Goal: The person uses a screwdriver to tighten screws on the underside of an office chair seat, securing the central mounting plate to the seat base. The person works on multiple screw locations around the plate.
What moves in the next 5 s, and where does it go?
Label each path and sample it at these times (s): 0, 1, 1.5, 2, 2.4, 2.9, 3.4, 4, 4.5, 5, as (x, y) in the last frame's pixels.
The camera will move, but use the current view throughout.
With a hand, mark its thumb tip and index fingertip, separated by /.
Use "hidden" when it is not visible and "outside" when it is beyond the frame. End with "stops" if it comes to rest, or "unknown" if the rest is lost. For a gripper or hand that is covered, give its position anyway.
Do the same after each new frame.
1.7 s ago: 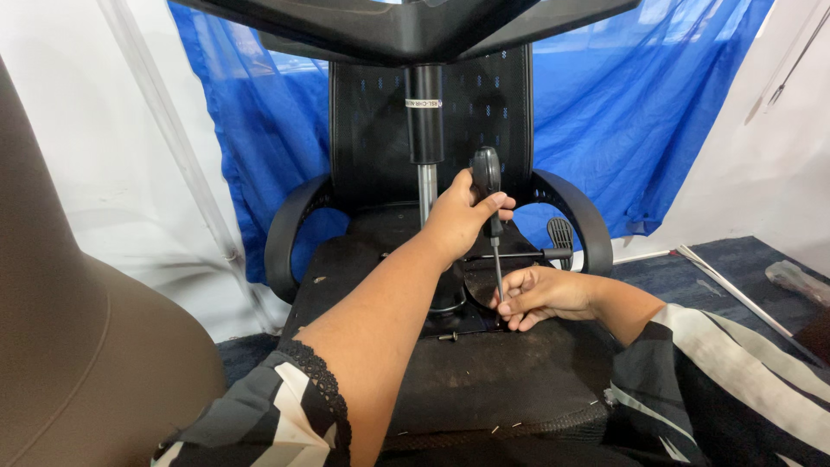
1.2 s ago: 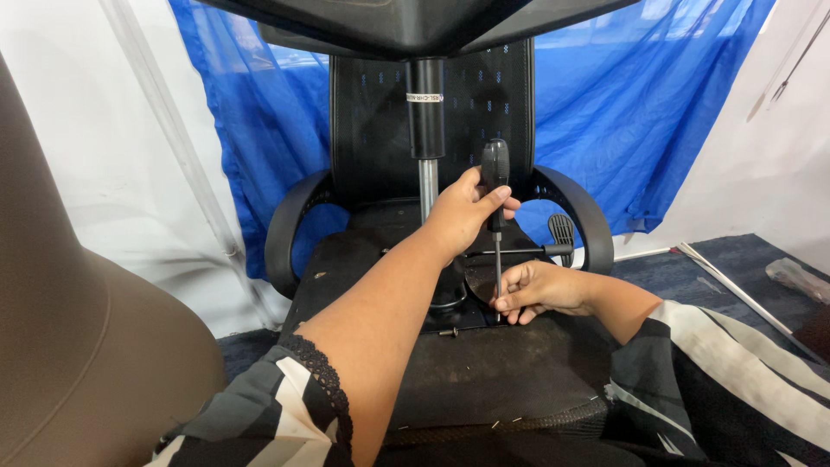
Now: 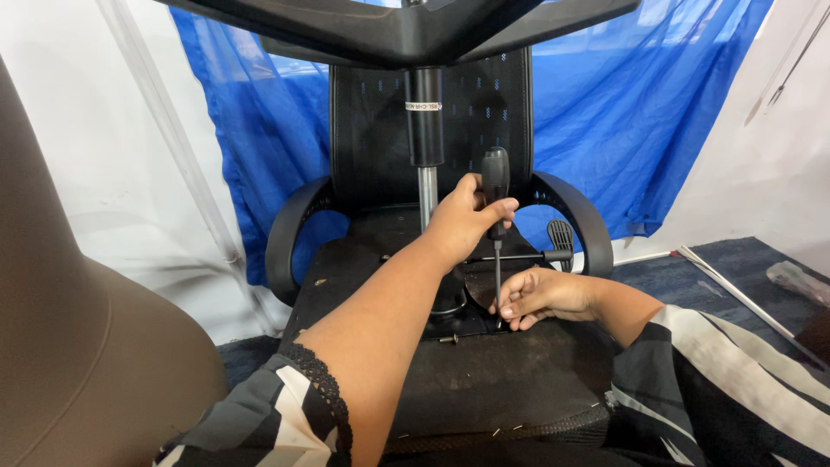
left hand: (514, 201)/(499, 188) (493, 193)/(499, 179) (516, 213)/(510, 192) (512, 213)/(512, 197) (512, 213)/(511, 199) (513, 214)/(509, 200) (525, 221)/(499, 200) (519, 216)/(498, 198) (513, 210)/(495, 192) (515, 210)/(497, 192)

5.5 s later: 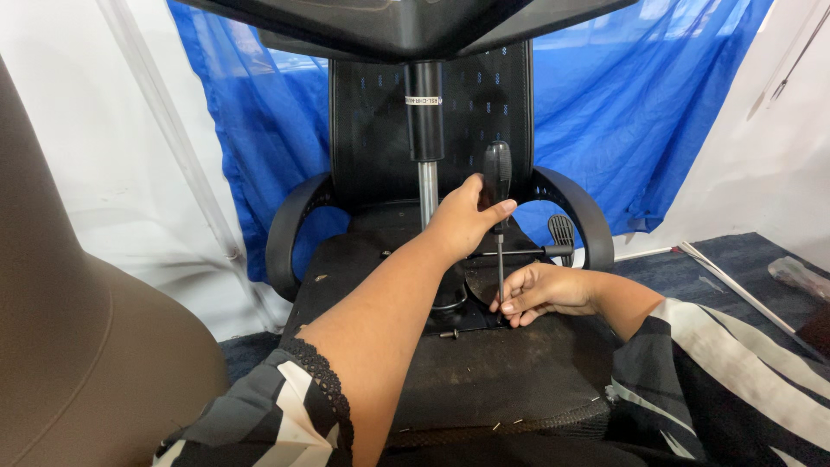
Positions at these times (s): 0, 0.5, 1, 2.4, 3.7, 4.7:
black-handled screwdriver: (499, 221) (500, 221) (500, 220) (519, 224) stops
left hand: (514, 205)/(499, 192) (514, 206)/(503, 191) (505, 200)/(501, 172) (506, 315)/(500, 303) (505, 305)/(498, 301) (506, 300)/(504, 299)
right hand: (504, 307)/(500, 311) (502, 306)/(499, 308) (504, 309)/(498, 310) (546, 166)/(518, 145) (532, 167)/(530, 154) (546, 144)/(538, 151)

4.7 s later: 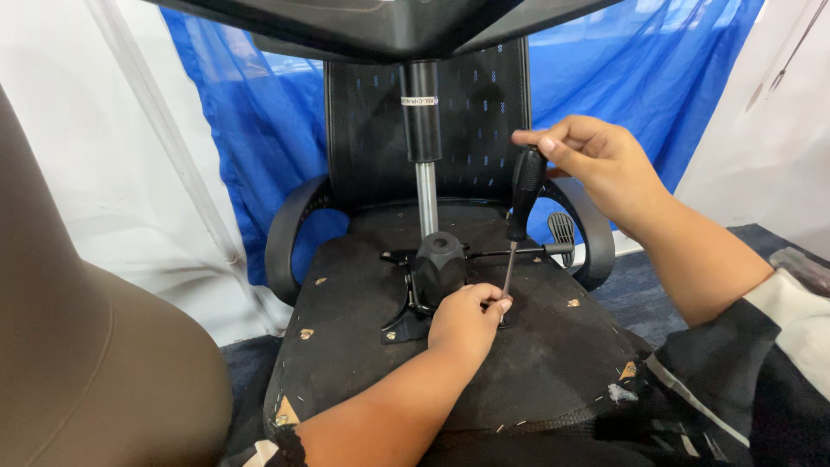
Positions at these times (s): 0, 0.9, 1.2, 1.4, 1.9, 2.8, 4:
right hand: (543, 142)/(535, 149) (526, 150)/(522, 145) (530, 156)/(525, 149) (520, 164)/(526, 153) (522, 160)/(519, 150) (528, 158)/(521, 152) (536, 155)/(523, 151)

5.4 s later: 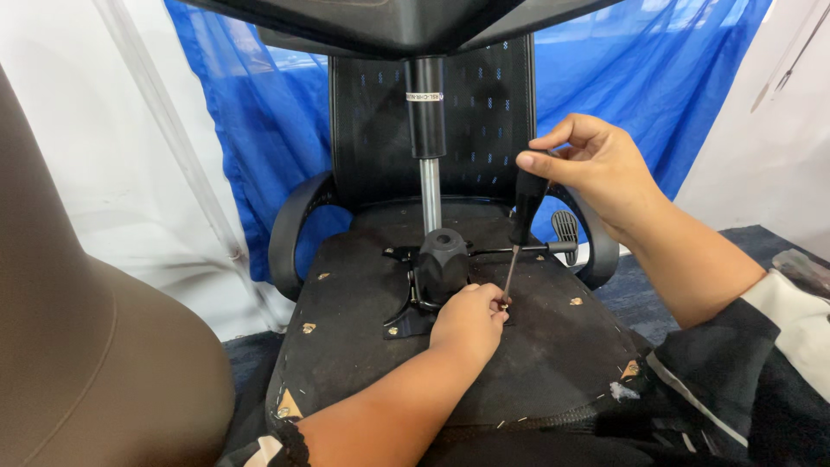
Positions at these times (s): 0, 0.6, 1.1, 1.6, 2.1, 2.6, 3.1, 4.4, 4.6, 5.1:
right hand: (528, 157)/(533, 149) (546, 156)/(542, 155) (545, 147)/(546, 154) (548, 158)/(542, 159) (531, 164)/(537, 163) (538, 159)/(543, 162) (532, 161)/(527, 155) (548, 154)/(536, 148) stops

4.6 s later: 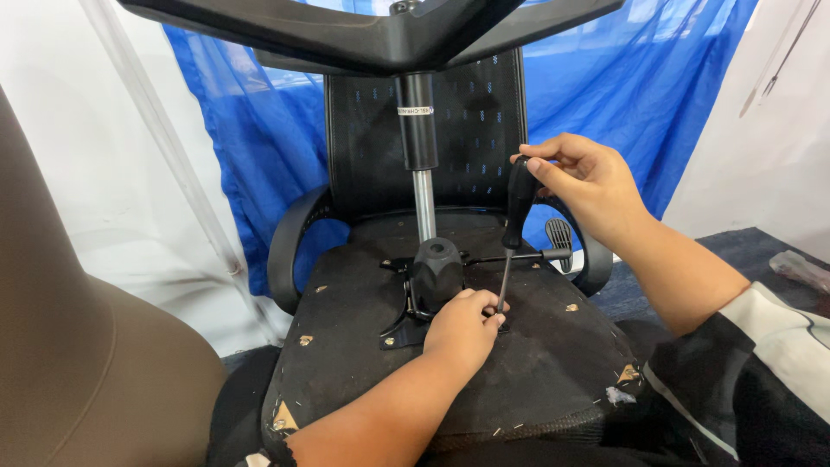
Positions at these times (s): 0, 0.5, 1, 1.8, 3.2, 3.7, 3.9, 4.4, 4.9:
right hand: (535, 163)/(523, 156) (536, 165)/(522, 156) (528, 172)/(518, 160) (524, 166)/(512, 156) (527, 164)/(512, 154) (537, 163)/(519, 159) (519, 177)/(520, 163) stops

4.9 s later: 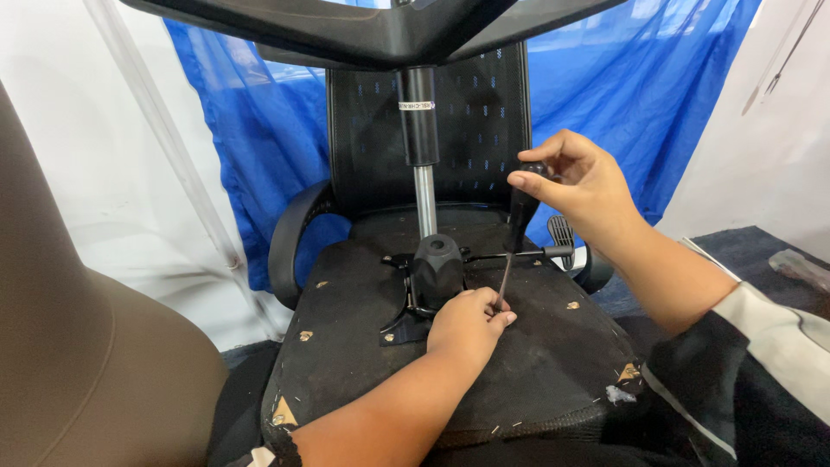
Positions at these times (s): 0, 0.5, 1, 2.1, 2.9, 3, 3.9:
left hand: (512, 318)/(504, 316) (504, 314)/(500, 307) (525, 318)/(499, 264) (532, 179)/(521, 170) (515, 173)/(515, 183) (514, 177)/(512, 187) (524, 193)/(509, 185)
right hand: (518, 175)/(520, 162) (509, 188)/(508, 164) (523, 172)/(501, 159) (537, 169)/(514, 153) (526, 176)/(514, 153) (525, 177)/(518, 155) (526, 173)/(512, 150)

